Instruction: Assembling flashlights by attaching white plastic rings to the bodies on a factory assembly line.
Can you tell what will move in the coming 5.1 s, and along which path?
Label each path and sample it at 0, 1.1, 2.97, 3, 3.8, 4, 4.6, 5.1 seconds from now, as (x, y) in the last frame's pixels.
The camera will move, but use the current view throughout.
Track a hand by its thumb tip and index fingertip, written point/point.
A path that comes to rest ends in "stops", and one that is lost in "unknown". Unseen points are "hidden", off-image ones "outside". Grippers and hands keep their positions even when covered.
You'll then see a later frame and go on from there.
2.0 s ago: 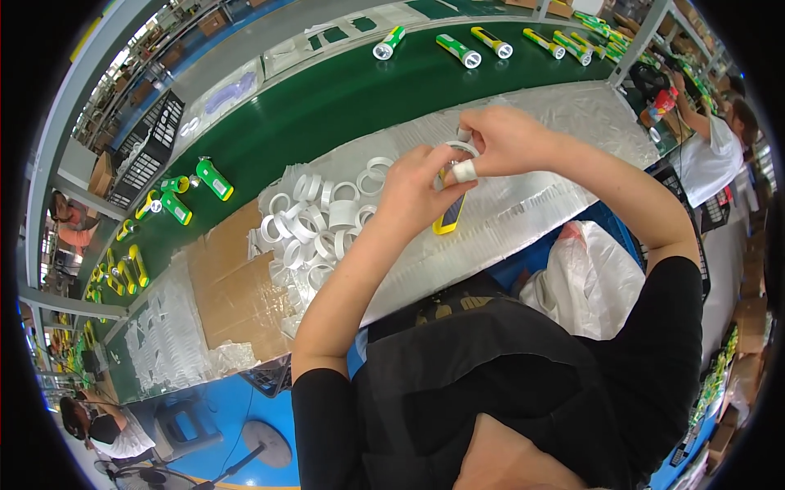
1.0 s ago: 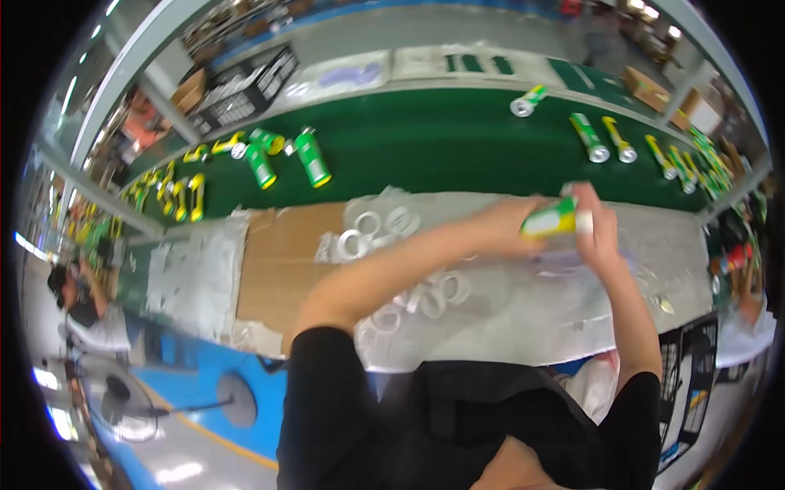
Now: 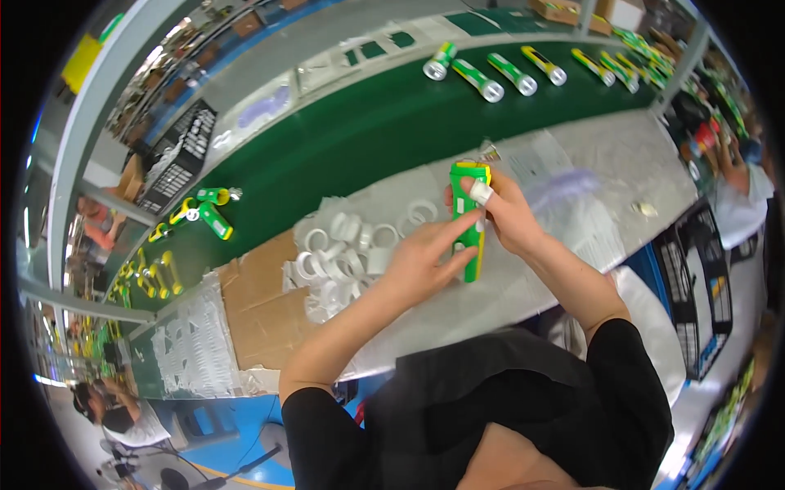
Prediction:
green and yellow flashlight: (469, 220) (541, 296) (490, 263) (490, 264) (507, 270) stops
white plastic ring: hidden hidden (475, 223) (474, 224) (517, 227) (520, 230) (521, 217) (524, 217)
left hand: (465, 249)/(469, 210) (499, 228)/(487, 195) (478, 249)/(476, 225) (479, 251)/(476, 225) (521, 261)/(519, 229) (523, 260)/(523, 230) (526, 248)/(526, 222) (529, 247)/(527, 222)
right hand: (469, 179)/(457, 174) (541, 260)/(523, 244) (471, 241)/(463, 208) (472, 242)/(463, 209) (539, 241)/(523, 220) (550, 236)/(531, 226) (521, 231)/(543, 203) (522, 241)/(533, 197)

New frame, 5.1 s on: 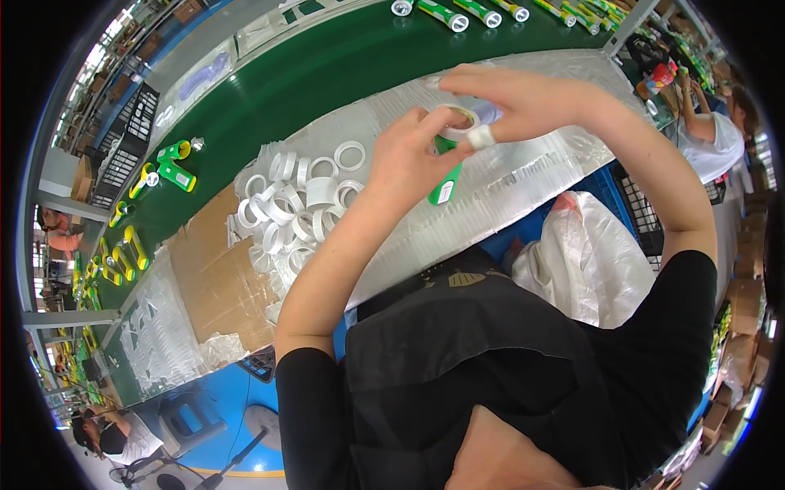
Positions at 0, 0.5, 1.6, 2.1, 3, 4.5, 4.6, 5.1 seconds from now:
green and yellow flashlight: (446, 173) (445, 177) (339, 76) (394, 25) stops
green and yellow flashlight: (177, 175) (177, 175) (177, 175) (189, 146) (437, 220) (473, 203) (472, 199) (420, 219)
left hand: (468, 152)/(461, 124) (466, 154)/(460, 123) (303, 100)/(277, 78) (212, 149)/(195, 141) (399, 178)/(422, 174) (419, 148)/(410, 122) (421, 153)/(413, 123) (402, 195)/(421, 170)
right hand: (456, 140)/(465, 102) (457, 139)/(480, 108) (374, 46)/(373, 43) (366, 55)/(362, 46) (415, 221)/(404, 194) (469, 166)/(446, 159) (463, 167)/(440, 161) (404, 200)/(385, 189)

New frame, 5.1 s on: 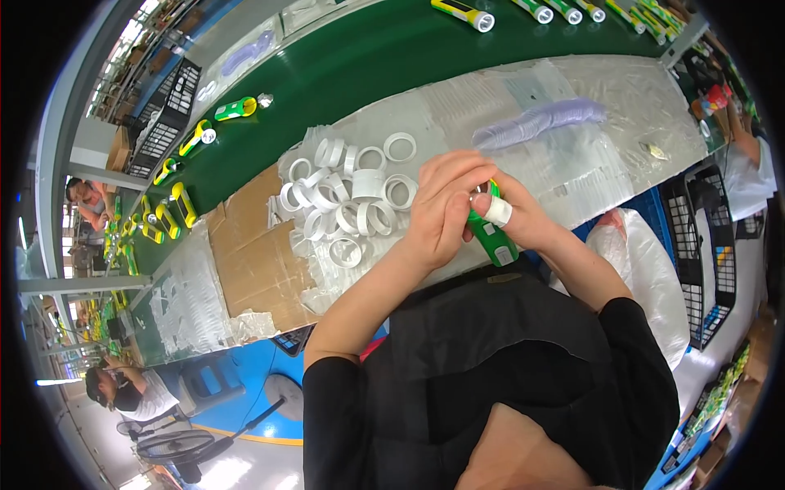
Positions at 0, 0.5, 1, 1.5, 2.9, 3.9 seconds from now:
green and yellow flashlight: (493, 230) (468, 166) (470, 160) (485, 170) (492, 184) (484, 187)
white plastic ring: (400, 147) (402, 145) (444, 131) (484, 134) (510, 134) (503, 128)
left hand: (470, 197)/(492, 173) (410, 157)/(403, 126) (453, 170)/(448, 138) (479, 179)/(484, 134) (516, 167)/(510, 139) (514, 160)/(503, 133)
right hand: (472, 202)/(451, 186) (457, 152)/(442, 128) (448, 161)/(436, 128) (494, 158)/(491, 116) (511, 150)/(525, 122) (496, 147)/(517, 113)

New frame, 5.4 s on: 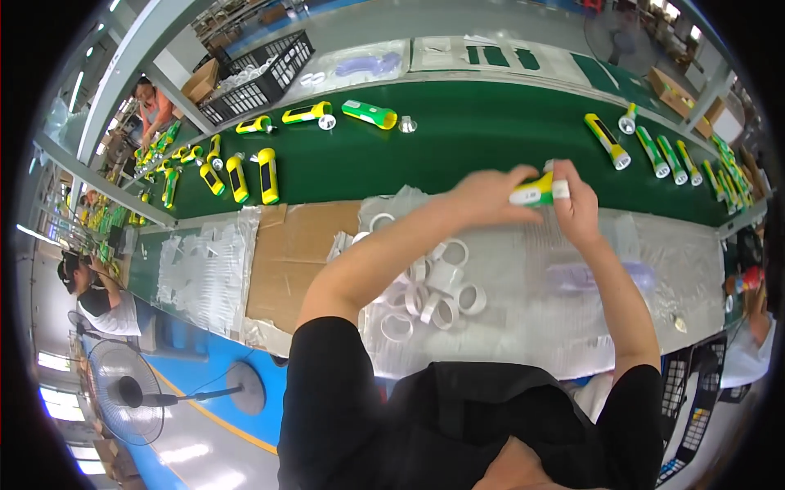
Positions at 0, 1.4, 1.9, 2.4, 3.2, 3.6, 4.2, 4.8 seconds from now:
green and yellow flashlight: (535, 192) (611, 148) stops
green and yellow flashlight: (369, 115) (545, 323) (530, 366) (563, 361) (526, 364) (533, 322) (518, 324) (529, 350)
white plastic ring: hidden hidden (459, 294) (459, 294) (459, 294) (462, 301) (520, 285) (554, 305)
clear plastic lens: hidden hidden hidden (541, 270) (542, 323) (545, 288) hidden hidden
left hand: (530, 205)/(524, 165) (520, 306)/(525, 274) (551, 343)/(570, 328) (542, 291)/(547, 255) (526, 324)/(546, 304) (463, 301)/(484, 271) (510, 313)/(522, 290) (542, 334)/(556, 305)
right hand: (562, 172)/(558, 164) (525, 343)/(550, 296) (532, 339)/(532, 309) (587, 326)/(567, 304) (541, 325)/(528, 301) (543, 299)/(534, 264) (511, 301)/(514, 259) (563, 325)/(563, 292)

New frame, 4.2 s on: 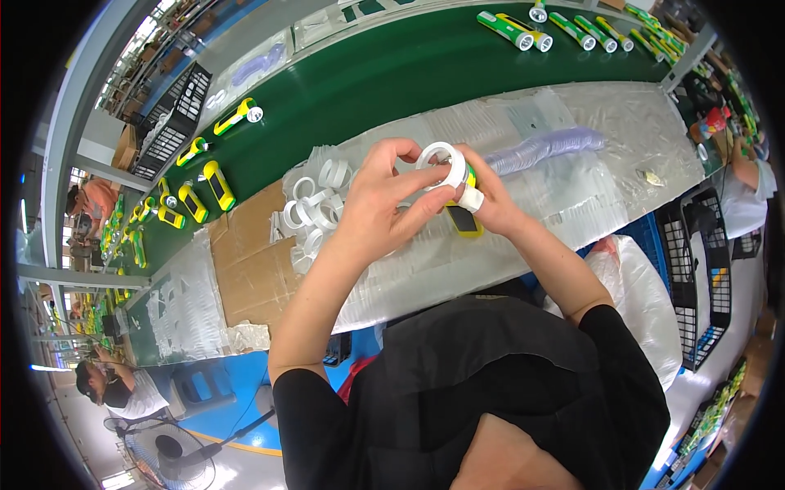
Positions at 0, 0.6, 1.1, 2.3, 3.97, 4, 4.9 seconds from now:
green and yellow flashlight: (461, 208) (473, 214) (469, 220) (425, 133) (489, 34) stops
green and yellow flashlight: (235, 116) (235, 116) (235, 116) (235, 116) (455, 216) (455, 219) (485, 262)
white plastic ring: (440, 167) (486, 173) (488, 178) hidden hidden hidden hidden
left hand: (444, 198)/(446, 171) (491, 210)/(488, 174) (491, 212)/(487, 180) (436, 157)/(431, 122) (402, 223)/(405, 197) (402, 221)/(405, 198) (463, 188)/(452, 155)
right hand: (445, 189)/(435, 153) (506, 191)/(488, 159) (502, 196)/(500, 169) (437, 100)/(435, 91) (432, 256)/(434, 198) (430, 260)/(433, 201) (492, 214)/(468, 206)

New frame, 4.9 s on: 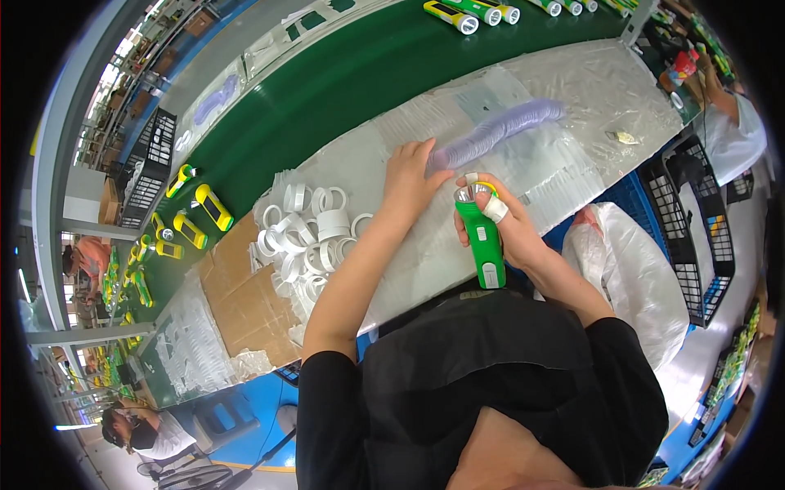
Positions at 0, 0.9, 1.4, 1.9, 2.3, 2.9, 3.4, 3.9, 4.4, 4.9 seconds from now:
green and yellow flashlight: (483, 239) (450, 264) (427, 198) (419, 204) (425, 201) (437, 209) (422, 220) (414, 230) (337, 64) (405, 22)
green and yellow flashlight: (213, 207) (213, 207) (213, 207) (213, 207) (213, 207) (213, 207) (213, 207) (213, 207) (213, 207) (247, 155)
white plastic ring: (364, 227) (364, 227) (353, 194) (374, 174) (407, 173) (437, 171) (419, 172) (419, 201) hidden hidden
clear plastic lens: (435, 160) (420, 167) (408, 173) hidden hidden hidden hidden hidden hidden hidden
left hand: (448, 169)/(431, 140) (411, 236)/(421, 205) (375, 216)/(359, 181) (395, 202)/(383, 173) (419, 212)/(412, 170) (457, 197)/(440, 167) (445, 194)/(428, 170) (442, 281)/(437, 185) (256, 154)/(221, 143) (275, 154)/(244, 131)
right hand: (479, 188)/(455, 185) (417, 229)/(398, 219) (398, 186)/(390, 160) (390, 193)/(379, 163) (434, 190)/(419, 145) (464, 177)/(446, 149) (423, 189)/(438, 147) (447, 219)/(412, 152) (363, 44)/(370, 36) (326, 106)/(326, 104)

